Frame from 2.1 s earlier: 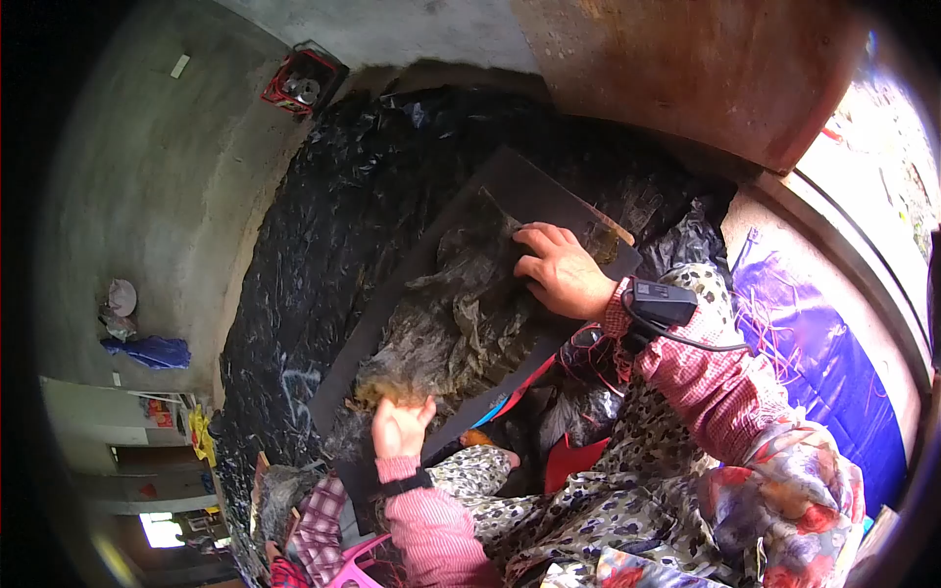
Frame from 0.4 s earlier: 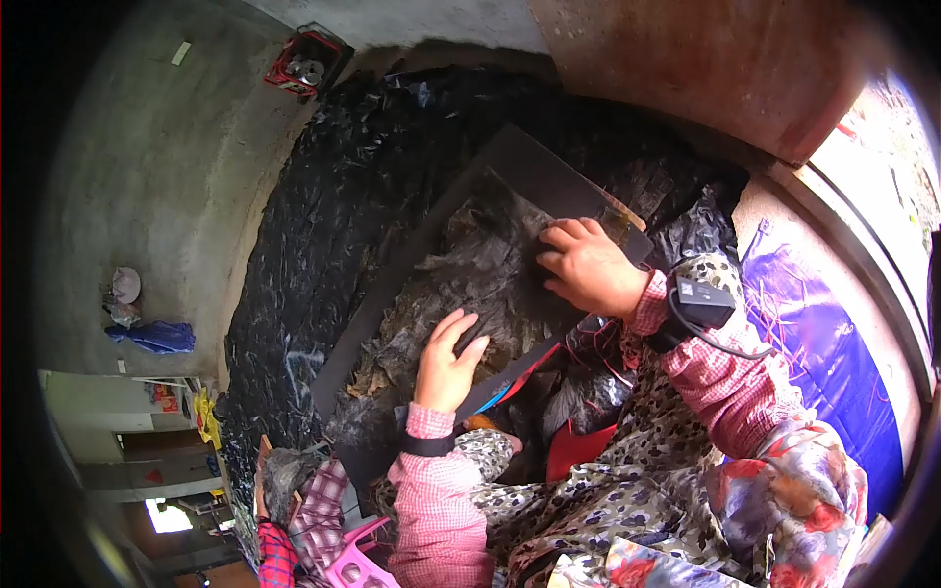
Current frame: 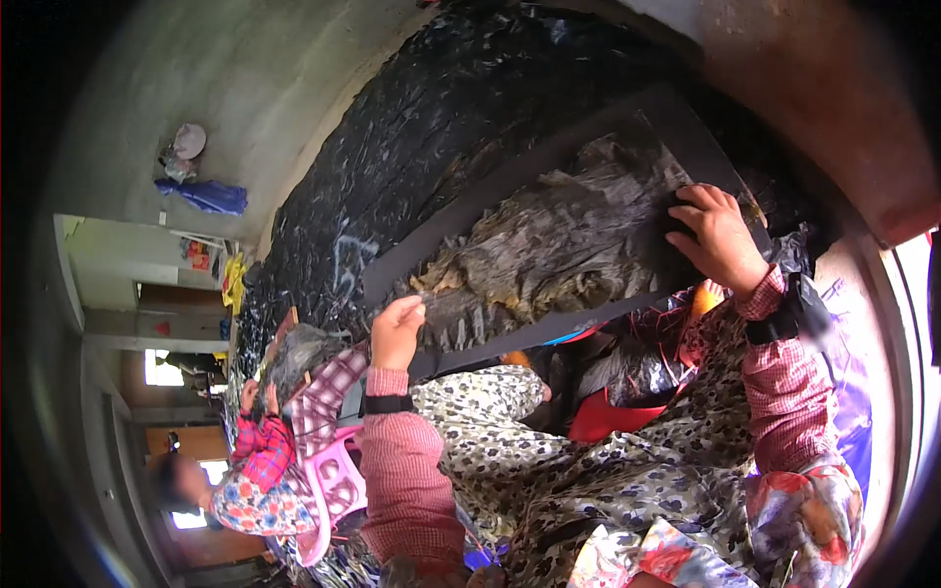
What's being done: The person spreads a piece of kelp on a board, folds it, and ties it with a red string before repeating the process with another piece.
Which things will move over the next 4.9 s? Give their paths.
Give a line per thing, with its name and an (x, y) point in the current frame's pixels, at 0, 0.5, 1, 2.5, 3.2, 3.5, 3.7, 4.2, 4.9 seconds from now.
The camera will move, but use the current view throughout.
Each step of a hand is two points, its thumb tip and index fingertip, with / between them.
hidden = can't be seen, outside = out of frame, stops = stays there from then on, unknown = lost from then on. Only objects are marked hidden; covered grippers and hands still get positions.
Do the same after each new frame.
dark green kelp sheet: (544, 247) (551, 240) (558, 241) (551, 245) (594, 218) (593, 221) (598, 224) (608, 222) (606, 219)
left hand: (418, 307)/(417, 294) (479, 248)/(469, 252) (473, 237)/(472, 236) (420, 283)/(426, 244) (481, 313)/(498, 270) (480, 313)/(497, 269) (480, 313)/(498, 269) (478, 294)/(472, 250) (501, 336)/(496, 300)
right hand: (678, 238)/(676, 211) (675, 226)/(674, 203) (679, 229)/(678, 205) (681, 228)/(679, 207) (720, 192)/(720, 182) (747, 168)/(748, 156) (778, 180)/(778, 169) (749, 212)/(759, 202) (756, 214)/(759, 210)

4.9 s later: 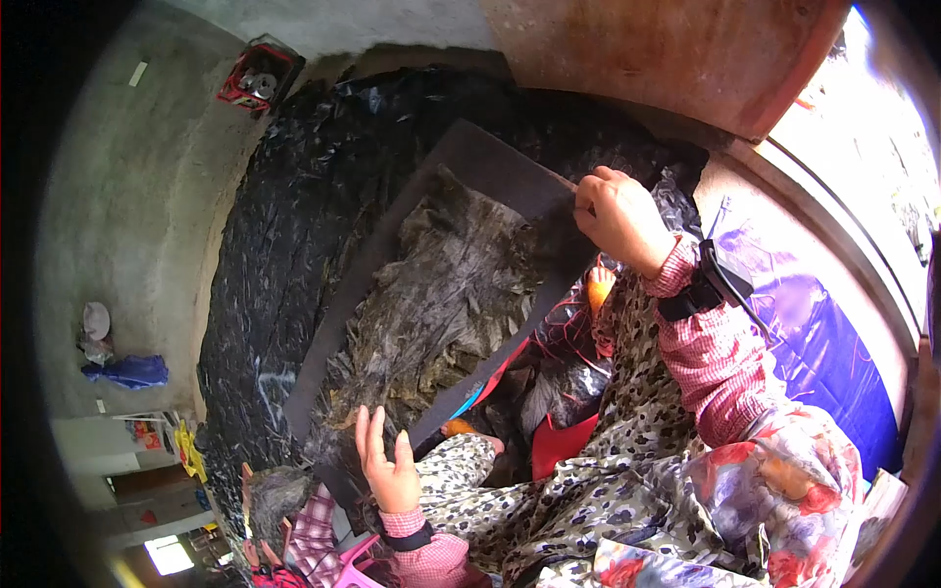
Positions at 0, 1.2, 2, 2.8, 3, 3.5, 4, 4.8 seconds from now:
dark green kelp sheet: (434, 298) (424, 304) (411, 318) (390, 346) (409, 328) (398, 339) (393, 337) (397, 316)
left hand: (400, 438)/(379, 410) (542, 308)/(537, 273) (386, 411)/(371, 382) (314, 455)/(322, 457) (311, 431)/(328, 439) (304, 440)/(311, 442) (384, 385)/(372, 376) (386, 376)/(380, 368)
right hand: (586, 211)/(587, 206) (563, 211)/(553, 196) (528, 247)/(515, 229) (369, 428)/(334, 405) (373, 421)/(348, 383) (374, 419)/(349, 383) (439, 442)/(416, 424) (424, 382)/(404, 373)

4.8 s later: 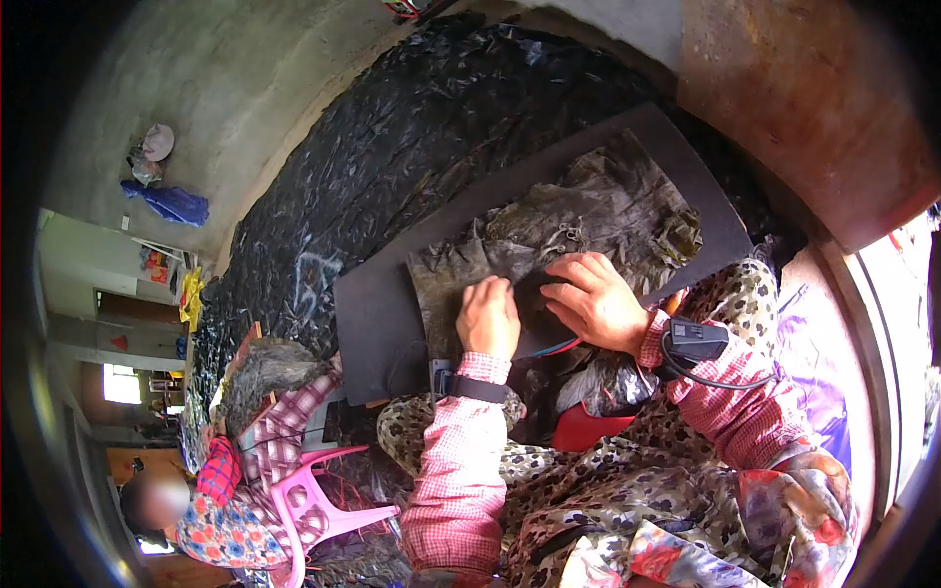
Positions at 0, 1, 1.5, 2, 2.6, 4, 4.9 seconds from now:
dark green kelp sheet: (556, 240) (555, 244) (575, 246) (624, 230) (594, 234) (550, 245) (546, 247)
left hand: (508, 290)/(505, 281) (440, 308)/(433, 313) (467, 242)/(452, 227) (591, 230)/(592, 218) (550, 264)/(539, 256) (602, 322)/(600, 306) (486, 177)/(485, 177)
right hand: (557, 308)/(549, 291) (531, 314)/(524, 270) (555, 240)/(549, 231) (659, 193)/(664, 172) (666, 204)/(651, 176) (623, 214)/(618, 204) (620, 227)/(621, 206)

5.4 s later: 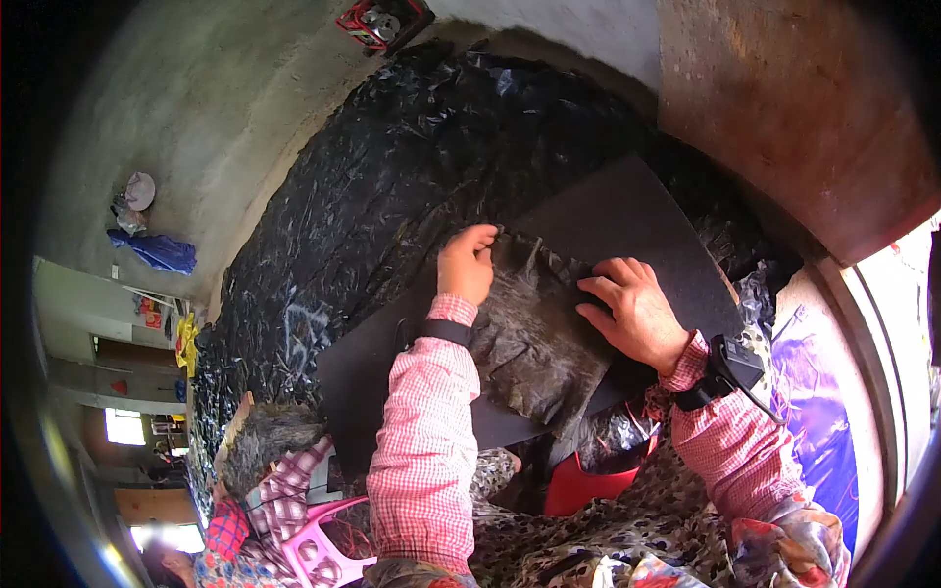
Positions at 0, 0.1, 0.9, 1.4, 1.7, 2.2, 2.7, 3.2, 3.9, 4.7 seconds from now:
dark green kelp sheet: (535, 326) (536, 327) (532, 330) (520, 334) (522, 331) (544, 341) (548, 337) (546, 339) (545, 340) (548, 348)
left hand: (485, 251)/(491, 230) (489, 262)/(505, 242) (477, 248)/(465, 211) (515, 411)/(483, 388) (525, 395)/(483, 360) (509, 278)/(511, 266) (533, 259)/(536, 250) (528, 267)/(530, 258) (525, 273)/(532, 266) (540, 271)/(541, 257)
right hand: (587, 312)/(587, 285) (586, 313)/(584, 287) (586, 313)/(584, 288) (594, 312)/(592, 279) (593, 321)/(594, 287) (599, 293)/(599, 272) (563, 220)/(556, 206) (550, 217)/(555, 208) (572, 214)/(561, 213) (572, 241)/(557, 233)

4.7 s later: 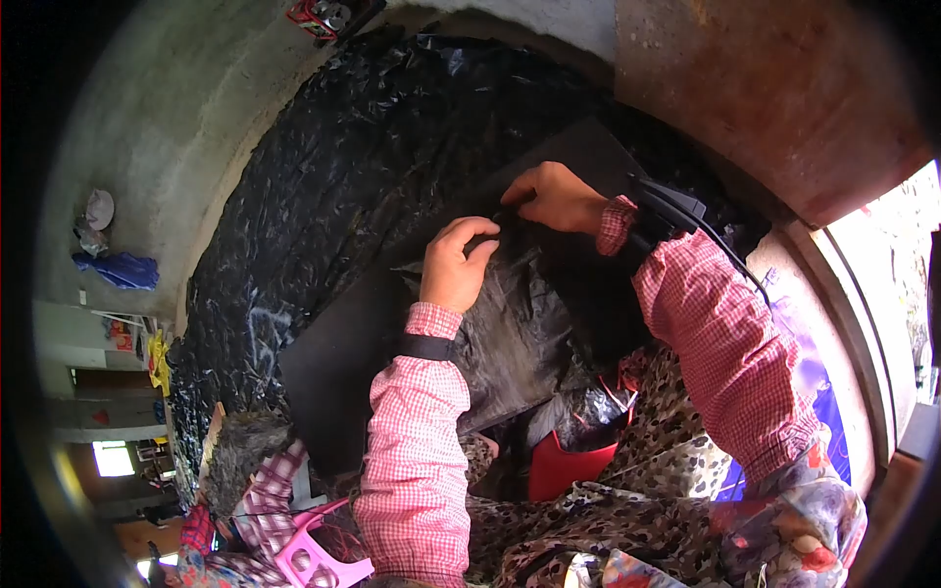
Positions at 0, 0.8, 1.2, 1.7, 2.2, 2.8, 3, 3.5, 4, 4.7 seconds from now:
dark green kelp sheet: (509, 326) (520, 325) (507, 327) (500, 329) (485, 334) stops
left hand: (493, 244)/(493, 229) (492, 229)/(489, 213) (460, 255)/(449, 223) (465, 297)/(446, 255) (379, 330)/(356, 301) (395, 579)/(389, 568) (442, 530)/(437, 518) (511, 480)/(504, 470) (512, 477)/(504, 466) (565, 447)/(570, 439)
right hand: (525, 209)/(509, 203) (557, 209)/(531, 203) (517, 261)/(506, 229) (502, 247)/(499, 219) (478, 332)/(462, 262) (503, 455)/(496, 428) (564, 439)/(560, 428) (599, 386)/(602, 379) (595, 407)/(597, 402) (572, 466)/(566, 460)

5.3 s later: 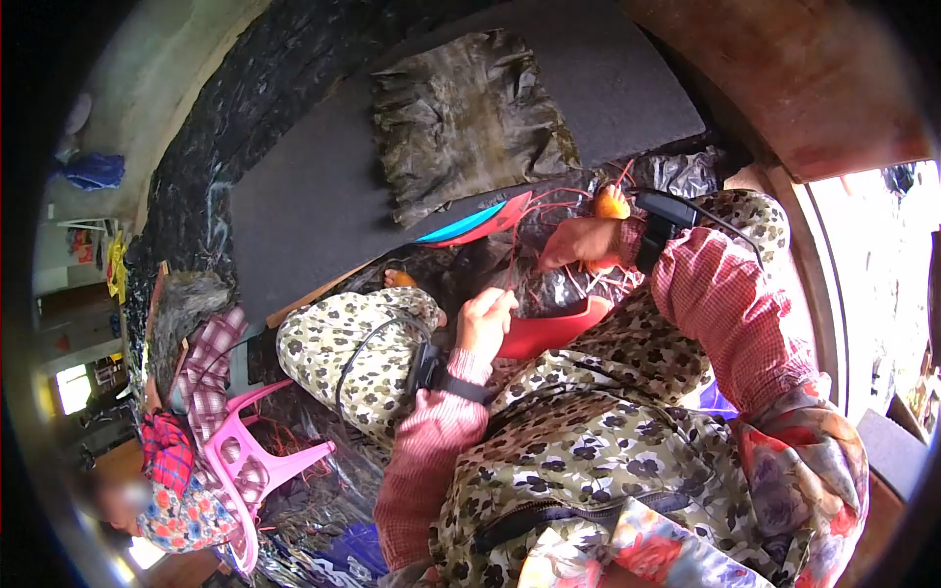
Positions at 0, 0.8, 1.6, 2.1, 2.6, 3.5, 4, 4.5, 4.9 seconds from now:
red string: (522, 276) (463, 314) (464, 218) (442, 222) (426, 227) (530, 231) (459, 250) (536, 218) (547, 236)
left hand: (507, 297)/(514, 309) (291, 335)/(287, 298) (282, 247)/(288, 241) (266, 264)/(272, 260) (272, 265)/(274, 253) (402, 320)/(406, 308) (270, 347)/(270, 339) (450, 313)/(444, 284) (507, 285)/(510, 280)
right hand: (546, 267)/(540, 270) (515, 321)/(510, 334) (594, 199)/(602, 204) (600, 197)/(603, 195) (588, 197)/(595, 205) (633, 163)/(640, 188) (603, 188)/(609, 191) (577, 204)/(589, 213) (600, 179)/(610, 194)

